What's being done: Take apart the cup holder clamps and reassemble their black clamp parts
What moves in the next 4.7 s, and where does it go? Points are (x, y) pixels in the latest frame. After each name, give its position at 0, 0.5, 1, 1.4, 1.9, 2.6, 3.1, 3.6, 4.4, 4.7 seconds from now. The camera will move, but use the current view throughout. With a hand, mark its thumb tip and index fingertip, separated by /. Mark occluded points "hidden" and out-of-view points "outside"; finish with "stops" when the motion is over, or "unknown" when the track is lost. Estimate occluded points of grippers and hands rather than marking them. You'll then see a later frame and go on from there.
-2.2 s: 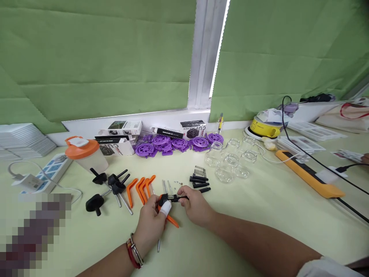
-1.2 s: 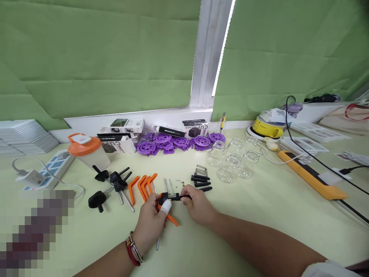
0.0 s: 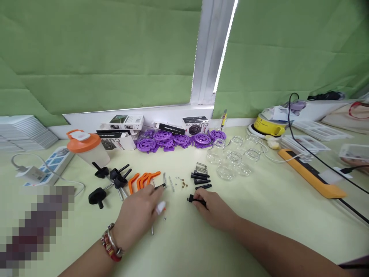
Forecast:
black clamp sleeve piece: (195, 199) (197, 201) (198, 201) (201, 200) (202, 196) (207, 196) (205, 193) (206, 192) hidden hidden
small metal spring: hidden hidden hidden (189, 199) (189, 195) (197, 165) (197, 166) (197, 168) hidden hidden
left hand: (158, 203)/(160, 196) (170, 210)/(173, 216) (178, 191)/(182, 194) (180, 202)/(184, 205) (176, 198)/(181, 201) (205, 208)/(209, 198) (210, 213)/(210, 193) (210, 213)/(210, 192) (211, 213)/(209, 190) (213, 212)/(210, 189)
right hand: (197, 202)/(196, 202) (198, 202)/(198, 204) (199, 201)/(199, 203) (202, 205)/(201, 201) (200, 199)/(199, 194) (198, 166)/(192, 161) (197, 167)/(194, 162) (198, 168)/(195, 163) (210, 170)/(208, 170) (211, 171)/(206, 171)

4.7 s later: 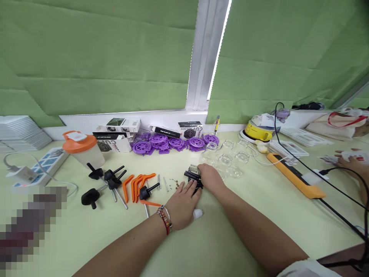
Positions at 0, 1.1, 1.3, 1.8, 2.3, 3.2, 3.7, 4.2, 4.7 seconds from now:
black clamp body with metal rod: (145, 193) (147, 193) (146, 191) (158, 193) (166, 216) (143, 178) (173, 152) (163, 161) (133, 196)
orange clamp lever: (151, 204) (154, 206) (151, 210) (150, 202) (153, 220) (135, 189) (135, 172) hidden hidden
left hand: (204, 212)/(203, 190) (149, 194)/(145, 192) (145, 197)/(146, 194) (152, 203)/(157, 187) (162, 223)/(170, 217) (146, 185)/(145, 180) (135, 174)/(137, 176) (148, 173)/(149, 160) (146, 195)/(150, 183)
right hand: (204, 173)/(199, 173) (182, 191)/(174, 191) (174, 199)/(167, 193) (163, 196)/(162, 204) (167, 199)/(171, 204) (156, 177)/(151, 181) (177, 159)/(176, 160) (170, 167)/(168, 167) (146, 195)/(142, 196)

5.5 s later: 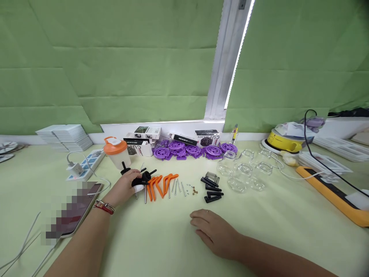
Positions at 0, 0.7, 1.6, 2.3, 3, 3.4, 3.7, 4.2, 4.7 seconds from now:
black clamp body with metal rod: (137, 182) hidden (137, 192) (139, 189) (141, 187) (162, 208) (167, 218) stops
left hand: (144, 184)/(143, 178) (154, 196)/(153, 173) (165, 248)/(168, 214) (143, 190)/(138, 181) (142, 186)/(141, 183) (153, 212)/(167, 204) (160, 228)/(173, 223) (152, 228)/(174, 216) (177, 219)/(171, 212)
right hand: (200, 231)/(190, 225) (205, 241)/(198, 209) (217, 235)/(218, 204) unknown

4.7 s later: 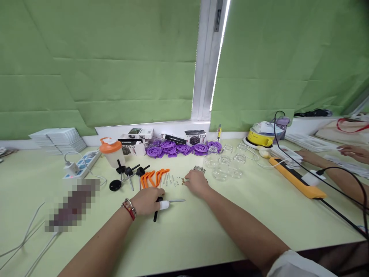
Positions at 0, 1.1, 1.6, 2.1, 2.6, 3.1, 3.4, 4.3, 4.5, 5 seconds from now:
left hand: (167, 202)/(163, 199) (170, 203)/(169, 199) stops
right hand: (186, 183)/(188, 184) (189, 192)/(189, 190) (188, 192)/(189, 192) (188, 192)/(188, 193) (188, 192)/(189, 195) (188, 189)/(190, 197) (187, 186)/(190, 197) (187, 189)/(189, 196) (188, 186)/(189, 193) (188, 188)/(190, 196)

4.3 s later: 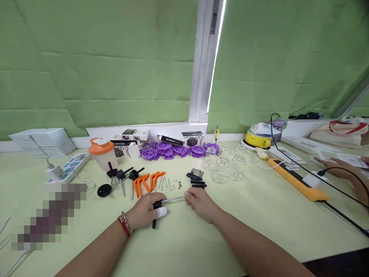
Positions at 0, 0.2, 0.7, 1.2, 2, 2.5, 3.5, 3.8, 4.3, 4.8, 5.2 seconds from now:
black clamp body with metal rod: (157, 205) (157, 204) (158, 205) (157, 204) (158, 204) (158, 201) (158, 197) stops
left hand: (167, 210)/(167, 206) (167, 210)/(167, 206) (167, 210)/(166, 207) (167, 210)/(166, 206) (167, 210)/(167, 206) (166, 208)/(164, 199) (166, 201)/(164, 196) stops
right hand: (184, 194)/(187, 202) (186, 191)/(186, 199) (185, 192)/(188, 202) (186, 196)/(187, 201) (185, 194)/(187, 200) (186, 193)/(188, 201) (187, 191)/(187, 190) (187, 189)/(187, 192) (187, 187)/(187, 190) (186, 187)/(188, 194) (186, 187)/(188, 195)

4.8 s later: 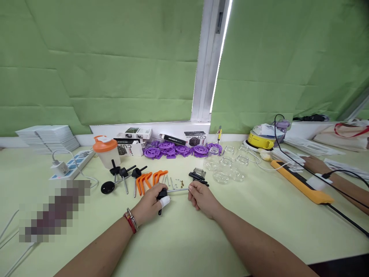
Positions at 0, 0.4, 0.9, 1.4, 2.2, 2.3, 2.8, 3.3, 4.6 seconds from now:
black clamp body with metal rod: (162, 194) (162, 194) (162, 194) (161, 190) (178, 160) (179, 163) (178, 165) (175, 166) (175, 166)
black clamp body with metal rod: (136, 173) (136, 173) (136, 173) (136, 173) (136, 173) (136, 173) (136, 173) (136, 171) (143, 176)
left hand: (168, 197)/(169, 194) (168, 197)/(169, 193) (168, 197)/(169, 193) (167, 194)/(168, 184) (139, 175)/(139, 171) (133, 177)/(133, 174) (135, 181)/(133, 176) (132, 183)/(141, 173) (139, 180)/(141, 181)
right hand: (188, 186)/(191, 193) (188, 186)/(191, 194) (189, 186)/(191, 194) (190, 185)/(192, 194) (186, 167)/(187, 169) (188, 167)/(189, 169) (186, 170)/(188, 169) (184, 172)/(186, 173) (183, 187)/(182, 190)

